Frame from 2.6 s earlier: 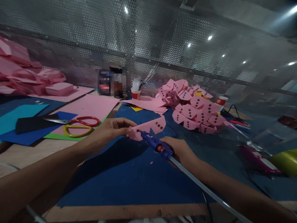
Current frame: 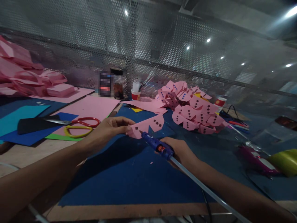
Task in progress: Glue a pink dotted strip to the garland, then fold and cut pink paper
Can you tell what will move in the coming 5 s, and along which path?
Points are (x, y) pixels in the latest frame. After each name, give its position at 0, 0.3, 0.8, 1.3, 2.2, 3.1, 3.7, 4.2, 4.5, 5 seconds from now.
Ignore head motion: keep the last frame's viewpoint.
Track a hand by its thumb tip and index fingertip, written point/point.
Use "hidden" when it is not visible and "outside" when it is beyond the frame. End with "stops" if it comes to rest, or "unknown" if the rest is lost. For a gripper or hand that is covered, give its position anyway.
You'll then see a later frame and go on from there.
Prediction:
right hand: (160, 155)/(156, 148) (160, 154)/(157, 150) (160, 156)/(161, 152) (161, 155)/(162, 152) (161, 154)/(162, 152) (161, 156)/(162, 153) (158, 156)/(162, 152) (157, 152)/(164, 153) (154, 150)/(165, 153) (154, 151)/(166, 154)

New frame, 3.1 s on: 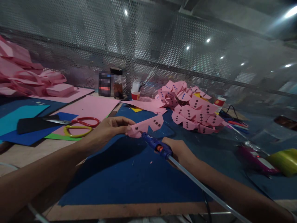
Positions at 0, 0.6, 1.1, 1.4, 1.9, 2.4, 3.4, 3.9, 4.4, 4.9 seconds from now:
blue hot glue gun: (158, 146) (158, 146) (158, 144) (158, 144) (158, 144) (158, 144) (161, 139) stops
right hand: (160, 156)/(161, 153) (158, 155)/(162, 152) (157, 152)/(164, 153) (154, 150)/(165, 153) (154, 150)/(166, 153) (154, 152)/(166, 155) (156, 149)/(163, 153) (156, 148)/(160, 151) (156, 148)/(168, 155) (156, 148)/(168, 154)

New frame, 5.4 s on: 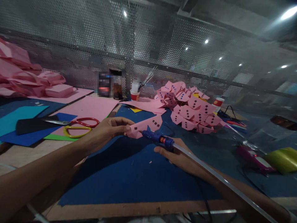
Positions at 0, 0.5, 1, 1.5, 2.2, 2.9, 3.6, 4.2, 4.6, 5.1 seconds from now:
pink dotted paper strip: (144, 125) (144, 123) (137, 116) (130, 110) (131, 110) (138, 118) stops
blue hot glue gun: (159, 138) (164, 133) (161, 133) (149, 138) (149, 137) (155, 129) (152, 133) stops
left hand: (133, 128)/(135, 125) (131, 126)/(133, 124) (125, 120)/(126, 117) (119, 114)/(119, 111) (120, 115)/(120, 112) (127, 121)/(128, 118) stops
right hand: (155, 149)/(166, 153) (157, 145)/(161, 149) (154, 146)/(157, 146) (146, 147)/(150, 148) (146, 146)/(150, 147) (149, 139)/(154, 144) (148, 143)/(156, 145) (149, 142)/(158, 145) stops

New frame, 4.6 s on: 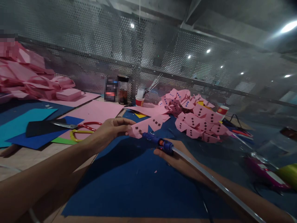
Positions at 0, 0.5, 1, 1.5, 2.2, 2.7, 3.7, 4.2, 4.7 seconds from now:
right hand: (156, 151)/(164, 155) (157, 150)/(165, 155) (158, 148)/(164, 154) (157, 148)/(168, 156) (156, 150)/(169, 157) (158, 149)/(169, 157) (157, 151)/(166, 155) (158, 152)/(167, 156) (157, 151)/(170, 157)

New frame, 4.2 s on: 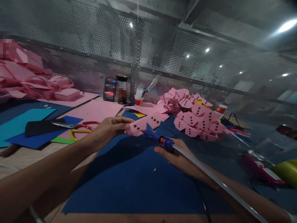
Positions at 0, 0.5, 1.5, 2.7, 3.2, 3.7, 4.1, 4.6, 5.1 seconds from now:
pink dotted paper strip: (144, 123) (144, 122) (140, 120) (142, 121) (147, 127) stops
blue hot glue gun: (159, 139) (160, 138) (171, 142) (172, 143) (169, 142) (167, 144) (166, 145) (169, 143) (166, 145)
left hand: (133, 126)/(135, 123) (132, 126)/(135, 122) (130, 123)/(129, 119) (131, 125)/(131, 122) (135, 130)/(136, 126) stops
right hand: (156, 150)/(165, 154) (156, 149)/(169, 155) (169, 153)/(172, 157) (168, 153)/(170, 156) (164, 154)/(166, 155) (163, 156)/(167, 158) (162, 156)/(168, 158) (164, 156)/(166, 155) (162, 159)/(166, 158)

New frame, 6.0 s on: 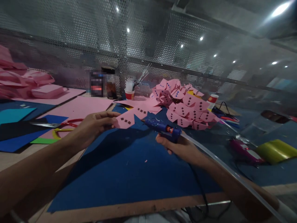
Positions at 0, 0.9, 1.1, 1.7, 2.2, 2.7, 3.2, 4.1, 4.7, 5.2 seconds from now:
pink dotted paper strip: (132, 116) (127, 111) (127, 110) (136, 118) (138, 120) (138, 121) (138, 120) (139, 122) (139, 121) (132, 114)
blue hot glue gun: (164, 128) (170, 126) (171, 126) (161, 137) (158, 140) (157, 140) (157, 140) (158, 137) (159, 137) (167, 127)
left hand: (120, 120)/(120, 116) (115, 115)/(115, 113) (115, 115)/(115, 112) (122, 122)/(123, 119) (124, 125)/(126, 122) (124, 125)/(125, 121) (124, 126)/(125, 121) (124, 127)/(126, 123) (124, 125)/(126, 122) (119, 119)/(118, 115)
right hand: (158, 139)/(159, 140) (164, 135)/(164, 136) (165, 134)/(164, 135) (156, 150)/(158, 149) (153, 153)/(158, 152) (153, 152)/(157, 152) (152, 153)/(157, 152) (154, 150)/(157, 149) (155, 149)/(156, 148) (162, 138)/(161, 139)

